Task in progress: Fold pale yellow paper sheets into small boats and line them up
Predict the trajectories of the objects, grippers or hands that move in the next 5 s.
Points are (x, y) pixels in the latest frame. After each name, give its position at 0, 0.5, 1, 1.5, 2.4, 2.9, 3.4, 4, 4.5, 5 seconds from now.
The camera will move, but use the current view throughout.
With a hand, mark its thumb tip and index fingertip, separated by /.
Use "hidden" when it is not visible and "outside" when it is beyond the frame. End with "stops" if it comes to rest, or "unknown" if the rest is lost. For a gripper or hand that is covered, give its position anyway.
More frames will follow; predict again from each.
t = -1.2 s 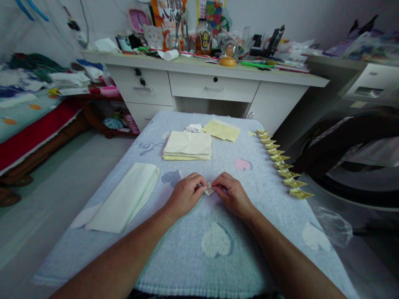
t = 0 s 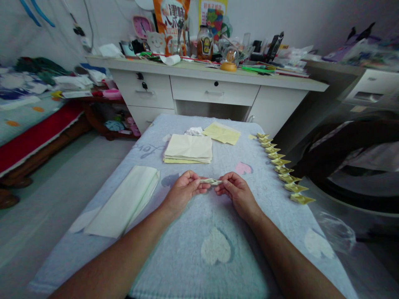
small pale paper boat: (211, 182) (213, 186) (210, 190) (210, 191) (211, 188) (212, 188) (213, 184) (214, 186) (214, 188) (214, 190)
left hand: (203, 179)/(198, 182) (206, 182)/(201, 183) (212, 192)/(210, 193) (210, 192)/(210, 194) (206, 186)/(204, 192) (210, 196)/(214, 184) (210, 193)/(210, 183) (212, 193)/(213, 186) (211, 188)/(211, 191) (212, 191)/(210, 193)
right hand: (224, 180)/(224, 182) (213, 190)/(214, 190) (212, 192)/(212, 196) (212, 194)/(213, 199) (216, 187)/(218, 194) (218, 183)/(221, 193) (213, 190)/(218, 188) (213, 191)/(217, 188) (216, 190)/(216, 188) (213, 195)/(216, 189)

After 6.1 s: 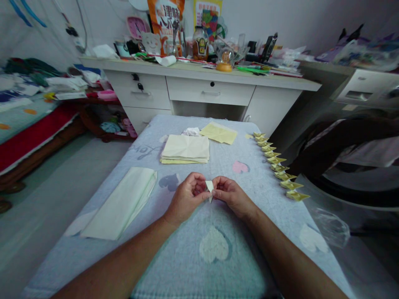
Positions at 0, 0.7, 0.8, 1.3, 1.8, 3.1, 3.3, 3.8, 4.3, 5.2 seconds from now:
small pale paper boat: (209, 188) (209, 192) (209, 191) (212, 193) (211, 191) (206, 180) (207, 181) (208, 185) (213, 179) (264, 152)
left hand: (210, 194)/(205, 183) (210, 197)/(207, 188) (210, 197)/(207, 186) (212, 199)/(214, 187) (210, 195)/(213, 186) (203, 179)/(201, 175) (199, 178)/(200, 176) (195, 182)/(200, 177) (196, 183)/(199, 177) (198, 186)/(200, 181)
right hand: (212, 193)/(214, 190) (212, 197)/(210, 193) (212, 197)/(210, 195) (214, 198)/(210, 195) (214, 202)/(211, 194) (218, 187)/(216, 188) (220, 186)/(217, 186) (222, 189)/(217, 186) (226, 181)/(221, 182) (275, 154)/(271, 153)

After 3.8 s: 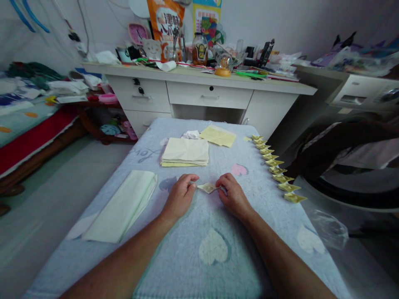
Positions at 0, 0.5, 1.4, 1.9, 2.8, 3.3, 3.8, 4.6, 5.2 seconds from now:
small pale paper boat: (208, 188) (212, 182) (261, 154) (260, 159) stops
right hand: (221, 191)/(216, 189) (225, 183)/(220, 185) (273, 156)/(269, 156) (270, 158)/(266, 158) (244, 164)/(240, 164) (200, 162)/(198, 154) (199, 159)/(199, 163) (193, 160)/(198, 163) (192, 166)/(197, 152)

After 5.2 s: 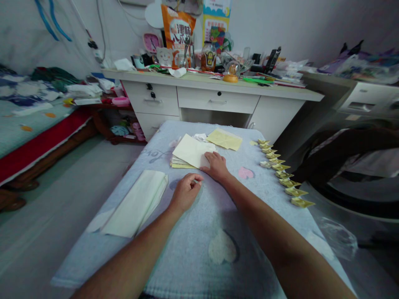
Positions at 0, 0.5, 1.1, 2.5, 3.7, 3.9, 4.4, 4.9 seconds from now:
pale yellow paper sheet: (194, 151) (195, 152) (194, 151) (188, 155) (223, 198) (224, 196) (222, 190) (219, 191)
left hand: (200, 183)/(203, 181) (200, 184)/(203, 181) (201, 184)/(204, 180) (180, 172)/(183, 166) (208, 200)/(215, 195) (205, 201)/(213, 202) (210, 197)/(208, 177) (206, 195)/(210, 188)
right hand: (200, 168)/(204, 154) (203, 165)/(204, 163) (207, 159)/(205, 160) (216, 166)/(211, 163) (235, 203)/(228, 193) (233, 205)/(229, 197) (231, 197)/(231, 197) (232, 193)/(237, 199)

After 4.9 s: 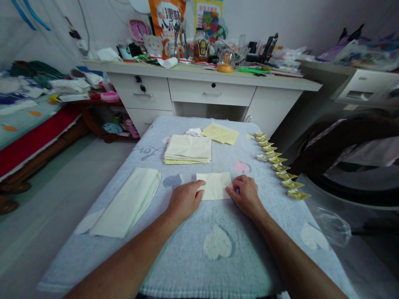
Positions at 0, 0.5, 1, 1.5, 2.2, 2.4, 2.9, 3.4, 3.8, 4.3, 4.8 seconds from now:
left hand: (202, 191)/(205, 184) (201, 191)/(205, 185) (201, 191)/(205, 184) (201, 189)/(199, 178) (205, 201)/(207, 200) (205, 201)/(208, 198) (202, 193)/(202, 177) (201, 192)/(203, 186) (201, 191)/(203, 183) (201, 192)/(204, 185) (202, 193)/(204, 190)
right hand: (228, 187)/(233, 193) (228, 188)/(232, 186) (225, 192)/(221, 178) (220, 198)/(214, 185) (228, 194)/(226, 191) (228, 194)/(224, 189) (229, 194)/(230, 176) stops

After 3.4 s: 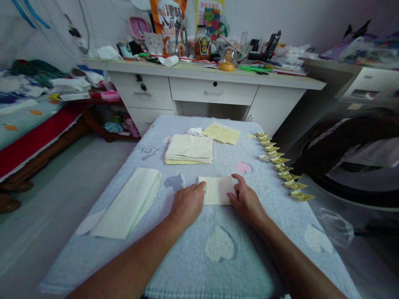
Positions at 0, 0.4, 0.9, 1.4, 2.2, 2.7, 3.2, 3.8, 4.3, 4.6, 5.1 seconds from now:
left hand: (202, 193)/(205, 186) (202, 191)/(204, 184) (203, 192)/(206, 185) (203, 193)/(206, 191) (202, 191)/(203, 186) (203, 190)/(205, 184) (206, 199)/(208, 196) (205, 195)/(208, 187) (204, 193)/(204, 186) stops
right hand: (231, 194)/(231, 177) (230, 195)/(232, 176) (230, 196)/(232, 176) (231, 197)/(233, 175) (231, 195)/(230, 177) (231, 197)/(233, 174) (232, 192)/(235, 194) (232, 193)/(234, 190) (233, 193)/(233, 188) stops

